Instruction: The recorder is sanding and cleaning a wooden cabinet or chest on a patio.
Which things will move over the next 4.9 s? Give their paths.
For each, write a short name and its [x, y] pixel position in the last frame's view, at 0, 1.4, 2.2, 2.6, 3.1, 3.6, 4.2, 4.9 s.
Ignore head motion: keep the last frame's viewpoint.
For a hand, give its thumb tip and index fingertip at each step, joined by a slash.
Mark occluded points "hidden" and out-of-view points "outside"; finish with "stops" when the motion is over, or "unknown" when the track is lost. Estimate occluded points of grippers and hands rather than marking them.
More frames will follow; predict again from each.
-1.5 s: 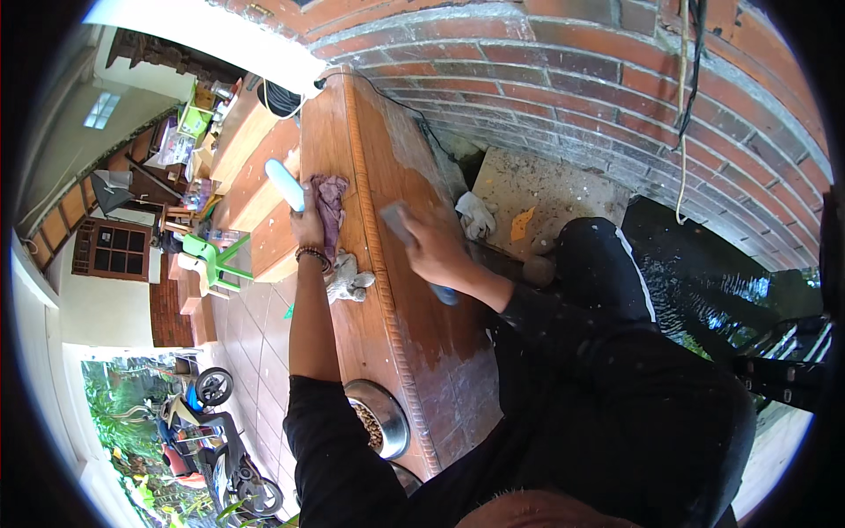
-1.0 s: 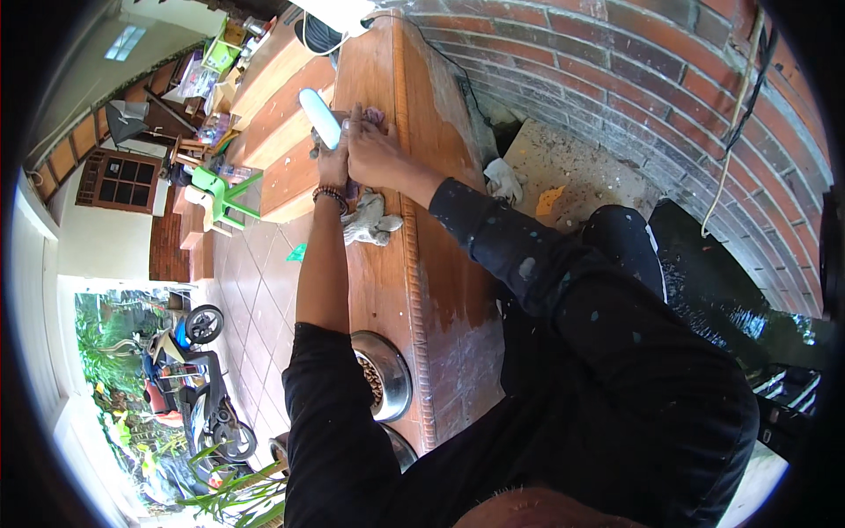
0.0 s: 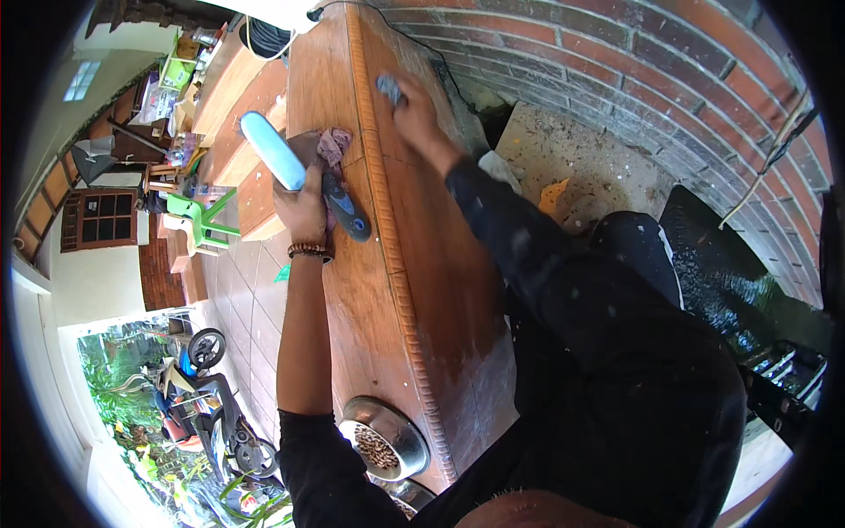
light blue scrub brush: [273, 150] [272, 162] [286, 148] [268, 171] [259, 181] [251, 192] [269, 164] [256, 154]
grey-white cloth glove with blue trim: [389, 88] [443, 95] [484, 144] [389, 29] [368, 19] [419, 58] [470, 126] [634, 180]
left hand: [314, 162]/[304, 164] [319, 168]/[315, 172] [325, 162]/[319, 163] [315, 178]/[308, 180] [306, 187]/[297, 190] [299, 196]/[291, 196] [317, 171]/[311, 179] [297, 162]/[296, 165]
right hand: [399, 94]/[386, 71] [444, 109]/[443, 98] [473, 144]/[471, 140] [384, 52]/[378, 34] [379, 31]/[368, 18] [415, 60]/[411, 53] [461, 136]/[459, 140] [662, 177]/[645, 172]

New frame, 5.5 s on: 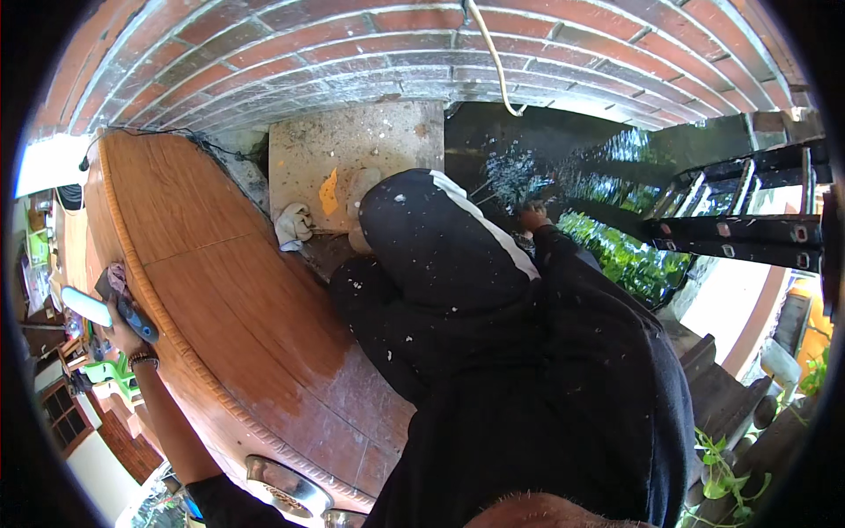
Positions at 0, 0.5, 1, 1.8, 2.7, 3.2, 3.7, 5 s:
light blue scrub brush: [87, 306] [87, 306] [87, 295] [86, 300] [88, 289] [84, 304] [94, 291] [99, 281]
grey-white cloth glove with blue trim: [531, 211] [541, 211] [528, 226] [519, 209] [521, 243] [532, 213] [554, 171] [77, 218]
right hand: [524, 219]/[524, 207] [526, 208]/[539, 204] [518, 226]/[528, 227] [520, 215]/[529, 215] [510, 241]/[512, 237] [521, 216]/[527, 218] [547, 166]/[554, 174] [90, 218]/[78, 205]

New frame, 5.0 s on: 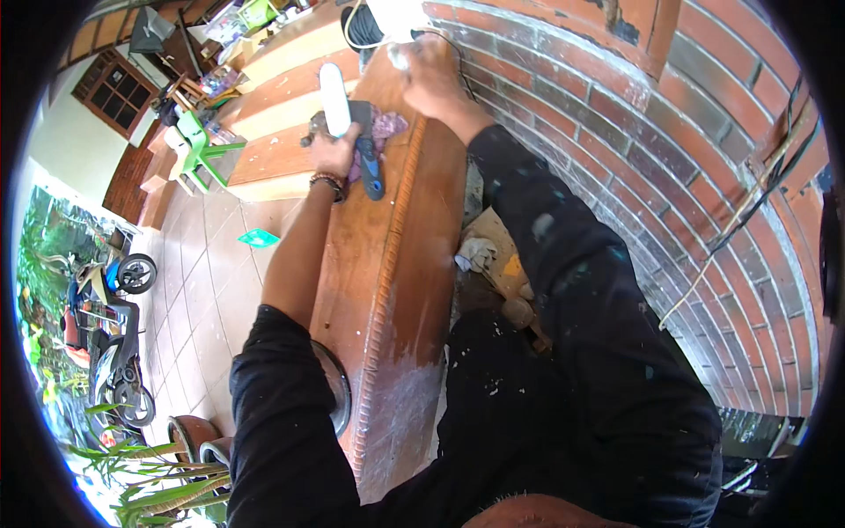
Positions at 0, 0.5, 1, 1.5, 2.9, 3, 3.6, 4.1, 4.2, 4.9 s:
light blue scrub brush: [334, 100] [339, 98] [323, 102] [319, 104] [375, 97] stops
metal scraper with blue and black handle: [366, 149] [373, 148] [398, 146] [473, 158] [440, 217] [441, 214] [447, 207] [444, 206] [445, 211] [447, 202]
grey-white cloth glove with blue trim: [401, 55] [403, 80] stops
left hand: [358, 125]/[344, 124] [359, 122]/[347, 120] [352, 113]/[350, 123] [346, 117]/[339, 124] [396, 130]/[360, 118] [394, 130]/[359, 118] [395, 128]/[360, 119] [394, 127]/[359, 118] [392, 129]/[357, 119] [397, 127]/[365, 117]
right hand: [412, 72]/[411, 52] [363, 147]/[380, 135] [407, 169]/[403, 135] [473, 174]/[474, 173] [445, 238]/[441, 204] [443, 238]/[440, 204] [452, 235]/[444, 203] [450, 234]/[444, 217] [447, 237]/[442, 219] [449, 219]/[448, 187]

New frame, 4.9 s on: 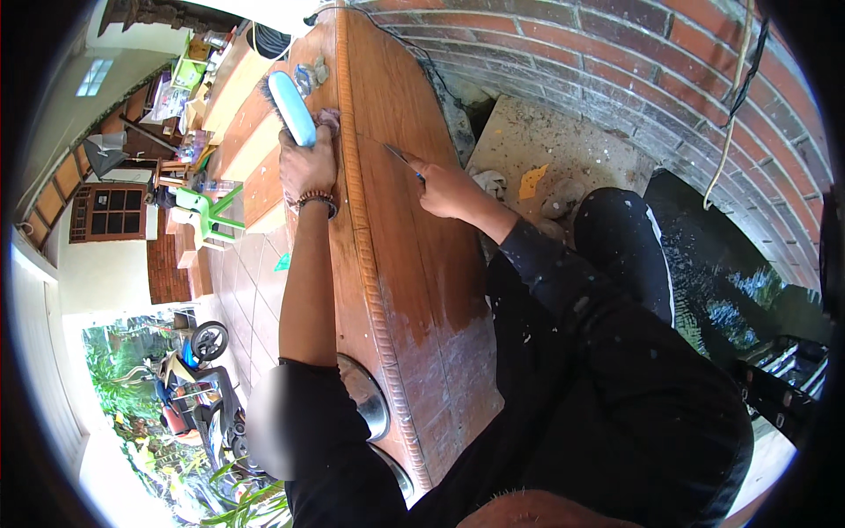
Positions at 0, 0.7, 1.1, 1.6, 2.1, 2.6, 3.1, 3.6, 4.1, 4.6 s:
light blue scrub brush: [291, 110] [292, 111] [287, 115] [290, 112] [286, 113] [302, 102] [282, 119] [286, 118] [281, 115] [249, 170]
metal scraper with blue and black handle: [411, 168] [399, 141] [393, 179] [396, 166] [388, 188] [429, 172] [420, 209] [454, 177] [413, 168] [272, 114]
left hand: [324, 127]/[295, 134] [325, 127]/[296, 133] [320, 133]/[288, 140] [323, 128]/[291, 134] [320, 132]/[291, 140] [335, 122]/[305, 127] [315, 132]/[286, 140] [320, 133]/[291, 137] [316, 127]/[288, 136] [282, 141]/[270, 134]
right hand: [420, 184]/[406, 151] [415, 162]/[400, 135] [410, 200]/[398, 166] [412, 187]/[396, 155] [409, 212]/[393, 174] [438, 201]/[424, 169] [435, 225]/[416, 187] [459, 194]/[453, 167] [425, 191]/[408, 161] [307, 106]/[303, 98]

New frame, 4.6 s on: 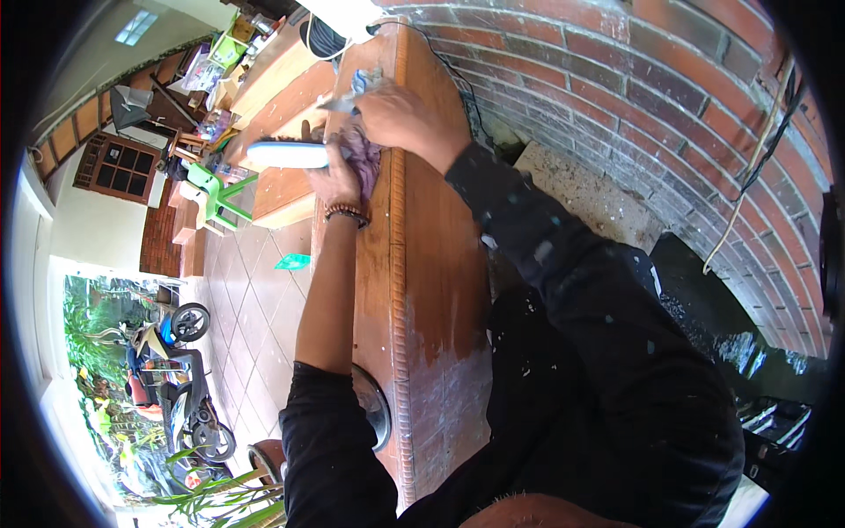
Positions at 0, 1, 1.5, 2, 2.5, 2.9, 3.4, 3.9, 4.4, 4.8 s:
light blue scrub brush: [288, 154] [305, 131] [319, 115] [293, 132] [322, 117] [309, 125] [317, 121] [309, 128] [315, 118] [300, 125]
metal scraper with blue and black handle: [351, 103] [375, 118] [375, 118] [375, 118] [375, 118] [375, 118] [375, 118] [408, 92] [495, 181] [478, 186]
grey-white cloth glove with blue trim: [364, 82] [426, 155] [472, 195] [424, 184] [484, 182] [472, 182] [370, 100] [381, 96] stops
left hand: [331, 134]/[317, 124] [346, 133]/[343, 139] [359, 122]/[356, 136] [334, 136]/[328, 145] [364, 123]/[363, 124] [354, 131]/[352, 134] [356, 118]/[344, 117] [355, 117]/[335, 108] [354, 123]/[349, 133] [340, 127]/[335, 133]
right hand: [364, 106]/[361, 96] [435, 169]/[433, 157] [459, 187]/[455, 173] [419, 197]/[418, 185] [478, 184]/[478, 175] [460, 195]/[465, 193] [370, 80]/[363, 77] [402, 111]/[395, 101] [478, 199]/[480, 186] [468, 202]/[467, 188]

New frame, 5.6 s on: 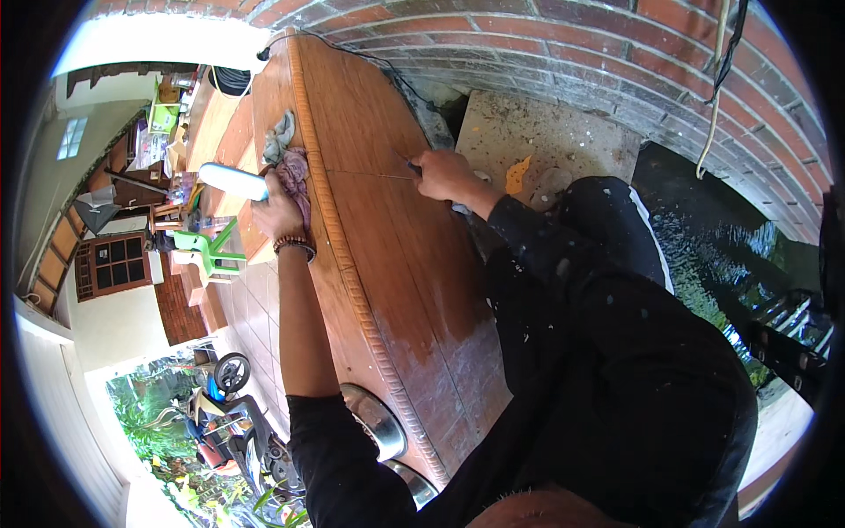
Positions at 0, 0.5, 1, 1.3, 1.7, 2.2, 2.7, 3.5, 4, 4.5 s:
metal scraper with blue and black handle: [412, 165] [409, 168] [407, 170] [435, 163] [443, 187] [444, 175] [444, 178] [446, 184] [449, 172] [359, 122]
left hand: [274, 171]/[270, 185] [269, 171]/[271, 186] [268, 176]/[273, 192] [275, 173]/[274, 181] [271, 172]/[277, 176] [278, 169]/[279, 184] [270, 171]/[274, 184] [277, 172]/[277, 187] [280, 164]/[283, 173] [270, 173]/[273, 182]
right hand: [420, 183]/[419, 176] [415, 181]/[413, 171] [413, 191]/[409, 176] [439, 178]/[435, 161] [443, 201]/[441, 181] [445, 181]/[445, 172] [450, 194]/[443, 178] [453, 192]/[447, 177] [454, 181]/[454, 173] [383, 134]/[384, 116]

